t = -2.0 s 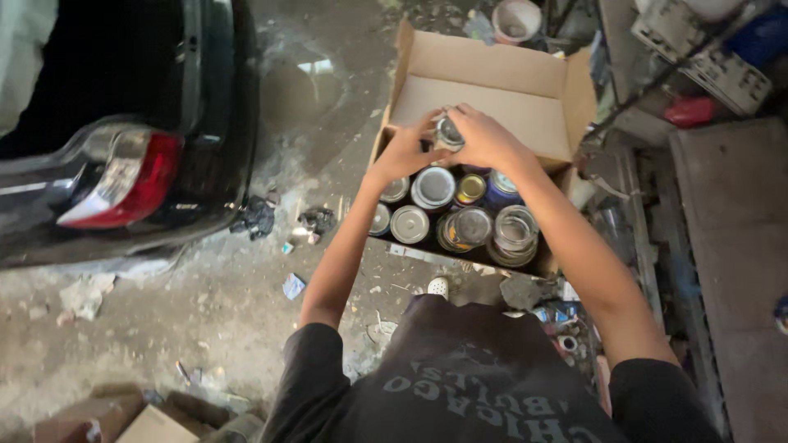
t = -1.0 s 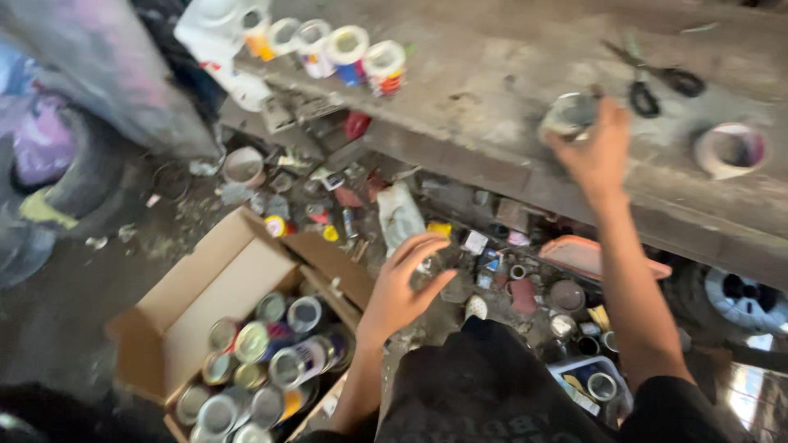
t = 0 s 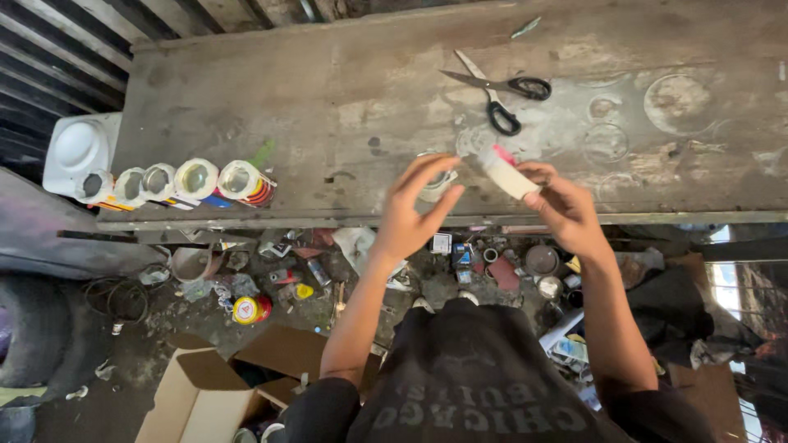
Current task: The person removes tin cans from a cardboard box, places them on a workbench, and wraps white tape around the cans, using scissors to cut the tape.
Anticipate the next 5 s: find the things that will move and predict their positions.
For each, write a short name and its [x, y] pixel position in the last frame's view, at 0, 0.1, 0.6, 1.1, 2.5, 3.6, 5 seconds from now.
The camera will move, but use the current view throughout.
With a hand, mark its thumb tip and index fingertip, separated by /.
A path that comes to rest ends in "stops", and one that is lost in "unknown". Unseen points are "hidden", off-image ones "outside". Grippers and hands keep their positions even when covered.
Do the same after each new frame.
small silver tin can: [435, 180] [435, 180] [435, 180] [435, 180] [435, 180] [449, 154] [454, 141]
roll of white tape: [508, 172] [500, 180] [478, 162] [473, 132] [494, 125] [494, 131] [465, 187]
left hand: [458, 190]/[453, 161] [482, 189]/[474, 144] [462, 156]/[460, 150] [456, 157]/[451, 122] [434, 137]/[432, 132] [450, 185]/[434, 135] [465, 171]/[436, 136]
right hand: [528, 201]/[522, 190] [522, 208]/[516, 197] [489, 227]/[496, 202] [473, 182]/[481, 162] [498, 152]/[508, 140] [482, 177]/[505, 151] [458, 219]/[473, 208]

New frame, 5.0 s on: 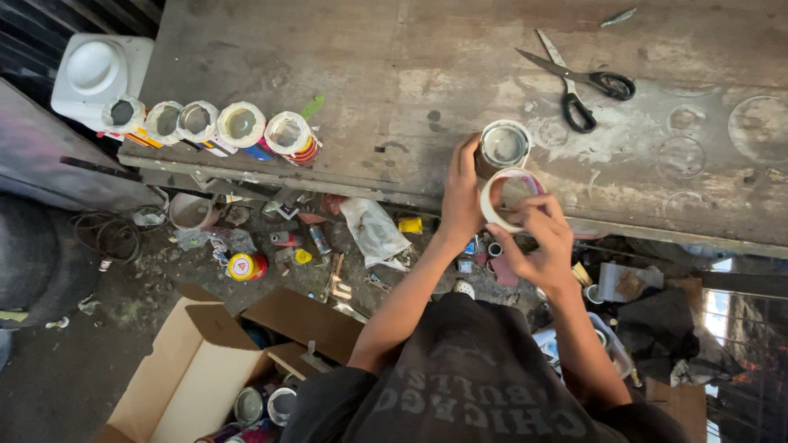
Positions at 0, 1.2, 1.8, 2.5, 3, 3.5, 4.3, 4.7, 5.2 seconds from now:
small silver tin can: [504, 146] [511, 135] [499, 136] [506, 118] [514, 120] [513, 131] [523, 142] stops
roll of white tape: [512, 199] [505, 191] [547, 167] [520, 178] [498, 168] [477, 172] [484, 164] [481, 180] [476, 176]
left hand: [505, 175]/[478, 135] [530, 160]/[487, 131] [509, 170]/[488, 107] [520, 147]/[485, 104] [531, 148]/[489, 120] [511, 166]/[493, 111] [472, 156]/[482, 157] [473, 171]/[478, 164] [466, 162]/[472, 163]
right hand: [494, 227]/[512, 218] [484, 202]/[495, 202] [558, 180]/[558, 191] [514, 196]/[524, 202] [479, 189]/[486, 189] [458, 194]/[466, 181] [464, 192]/[474, 182] [585, 119]/[611, 76] [609, 114]/[621, 81]

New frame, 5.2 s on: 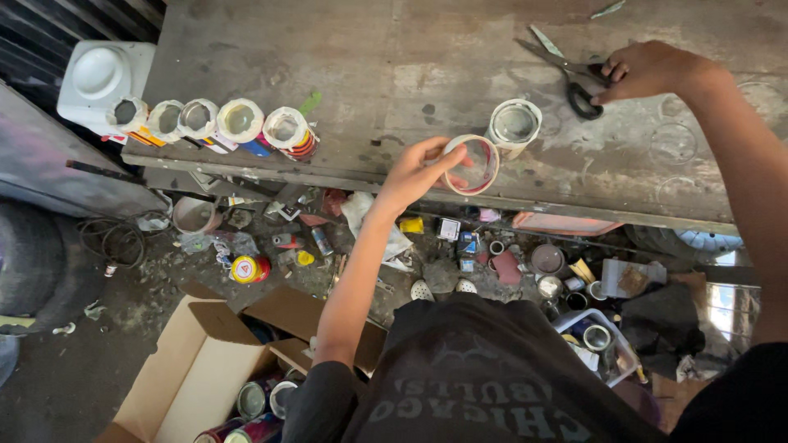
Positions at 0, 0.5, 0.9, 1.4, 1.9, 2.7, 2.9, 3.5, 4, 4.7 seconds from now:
roll of white tape: [469, 165] [470, 164] [470, 167] [466, 168] [465, 166] [465, 166] [464, 164] [465, 166] [460, 168] [443, 200]
black-handled scissors: [573, 73] [578, 75] [602, 49] [584, 104] [547, 112] [540, 114] [533, 114] [526, 125] [519, 132] [509, 131]
left hand: [459, 150]/[465, 153] [460, 148]/[466, 150] [460, 151]/[468, 153] [457, 153]/[465, 153] [457, 153]/[465, 151] [460, 150]/[465, 150] [459, 149]/[464, 151] [458, 150]/[465, 150] [451, 151]/[461, 144] [463, 181]/[466, 157]
right hand: [600, 105]/[611, 72] [598, 105]/[611, 72] [632, 84]/[650, 30] [632, 114]/[634, 62] [600, 111]/[602, 78] [594, 104]/[593, 81] [578, 106]/[579, 89] [556, 101]/[555, 97] [555, 143]/[556, 111] [544, 158]/[543, 93]

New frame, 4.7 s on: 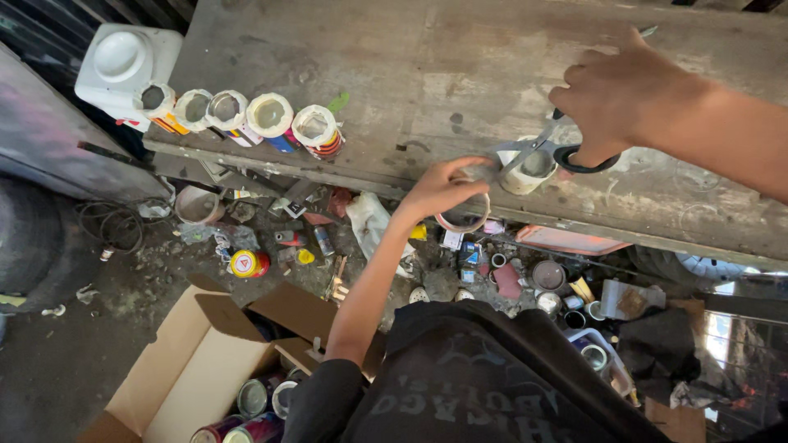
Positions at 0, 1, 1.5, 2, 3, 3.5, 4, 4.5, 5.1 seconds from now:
roll of white tape: [463, 207] [491, 220] [495, 221] [453, 168] [635, 172] stops
black-handled scissors: [542, 143] [545, 138] [628, 57] [615, 109] [616, 98] stops
left hand: [486, 189]/[490, 165] [523, 198]/[502, 158] [520, 199]/[501, 166] [447, 125]/[454, 137] [546, 185]/[503, 134] [530, 184]/[517, 138] [525, 189]/[525, 135] [519, 188]/[530, 137] [515, 185]/[532, 135]
right hand: [574, 173]/[577, 108] [573, 175]/[582, 102] [615, 86]/[647, 32] [625, 146]/[650, 134] [616, 174]/[663, 143] [522, 187]/[554, 141] [524, 178]/[564, 133] [513, 187]/[539, 139] [513, 183]/[553, 133]

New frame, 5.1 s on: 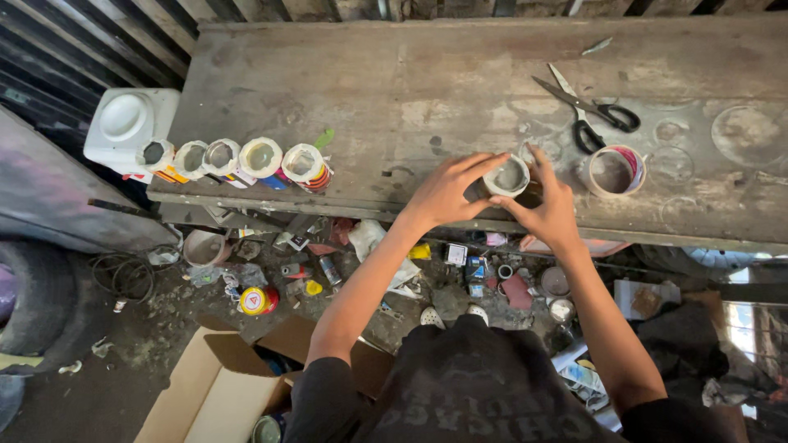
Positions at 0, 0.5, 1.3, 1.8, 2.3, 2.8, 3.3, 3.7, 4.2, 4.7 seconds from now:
left hand: [499, 202]/[508, 154] [498, 201]/[487, 144] [488, 205]/[492, 186] [497, 186]/[495, 177] [487, 197]/[496, 184] [501, 203]/[501, 192] [503, 195]/[498, 186] [504, 202]/[510, 193] [500, 198]/[489, 177] [509, 199]/[496, 159]
right hand: [496, 200]/[528, 151] [510, 199]/[539, 156] [515, 184]/[527, 171] [505, 201]/[506, 188] [510, 199]/[514, 187] [513, 204]/[521, 194] [523, 191]/[529, 180] [536, 202]/[526, 189] [528, 203]/[528, 191] [515, 199]/[530, 160]

